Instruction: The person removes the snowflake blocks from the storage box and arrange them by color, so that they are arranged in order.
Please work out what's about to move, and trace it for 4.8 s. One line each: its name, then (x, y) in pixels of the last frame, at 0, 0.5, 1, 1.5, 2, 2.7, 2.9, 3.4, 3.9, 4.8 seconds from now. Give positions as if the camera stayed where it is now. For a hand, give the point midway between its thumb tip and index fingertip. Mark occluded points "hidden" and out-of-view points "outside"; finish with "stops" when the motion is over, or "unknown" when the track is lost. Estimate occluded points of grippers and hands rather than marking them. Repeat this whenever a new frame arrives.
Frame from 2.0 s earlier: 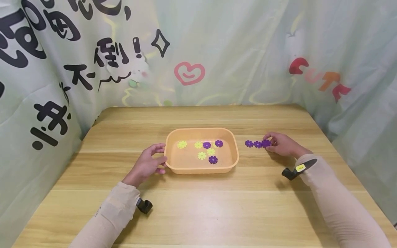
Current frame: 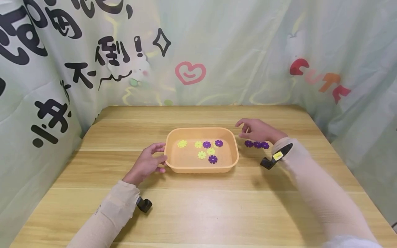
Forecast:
purple snowflake block: (207, 145) (207, 145) (207, 145) (206, 145) (207, 144) (209, 145) (209, 144) (210, 141) (211, 142) (215, 135)
right hand: (241, 132) (224, 132) (211, 139) (208, 145) (209, 146) (211, 150) (212, 149) (210, 147) (211, 146) (217, 138)

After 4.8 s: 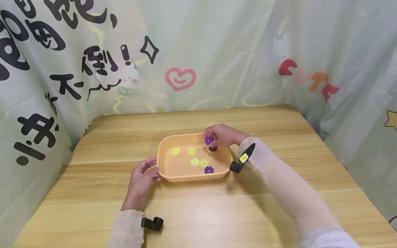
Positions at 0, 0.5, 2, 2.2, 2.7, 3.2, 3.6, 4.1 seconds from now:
purple snowflake block: (208, 140) (218, 134) (262, 140) (265, 141) (268, 144) stops
right hand: (210, 143) (220, 136) (264, 141) (268, 142) (270, 145) stops

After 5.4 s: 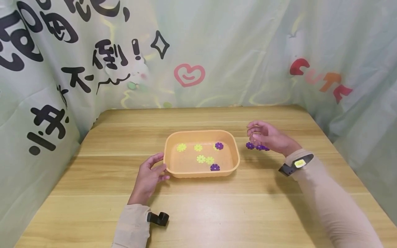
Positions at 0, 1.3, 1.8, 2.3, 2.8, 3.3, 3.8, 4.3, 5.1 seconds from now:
purple snowflake block: (219, 146) (215, 147) (209, 153) (208, 153) (208, 152) (209, 146) (213, 141) (223, 134) (251, 136)
right hand: (253, 134) (209, 141) (207, 149) (213, 154) (212, 155) (209, 151) (213, 144) (225, 137) (253, 137)

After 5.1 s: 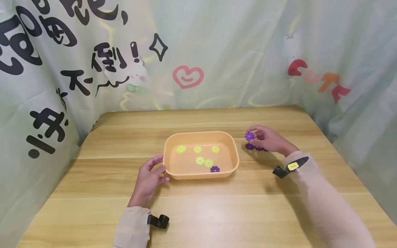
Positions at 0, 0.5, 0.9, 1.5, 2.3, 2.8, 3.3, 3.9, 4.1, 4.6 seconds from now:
purple snowflake block: (249, 136) (271, 139) (282, 142) (283, 145) stops
right hand: (252, 137) (273, 140) (284, 143) (286, 147) (286, 149) (283, 145) (265, 135) (236, 136) (226, 141) (213, 156)

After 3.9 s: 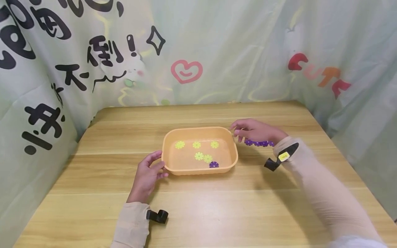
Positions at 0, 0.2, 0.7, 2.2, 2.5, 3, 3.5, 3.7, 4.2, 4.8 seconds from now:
purple snowflake block: (214, 165) (214, 165) (214, 165) (206, 153) (206, 153) (205, 154) (204, 154) (205, 154) (205, 154) (207, 147)
right hand: (235, 132) (225, 137) (212, 152) (210, 148) (209, 152) (208, 154) (209, 155) (209, 156) (210, 156) (210, 150)

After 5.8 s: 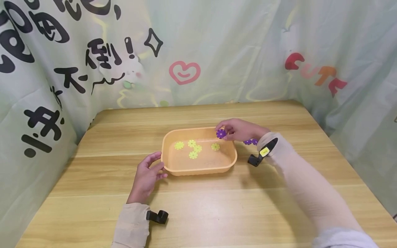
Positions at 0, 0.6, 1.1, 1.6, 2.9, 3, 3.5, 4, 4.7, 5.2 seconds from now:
purple snowflake block: (221, 134) (242, 130) (256, 130) (273, 133) (289, 141) (289, 141) (289, 142) (288, 142) (288, 143) hidden
right hand: (223, 136) (244, 132) (258, 132) (274, 133) (293, 143) (292, 143) (292, 144) (290, 139) (263, 128) (241, 125)

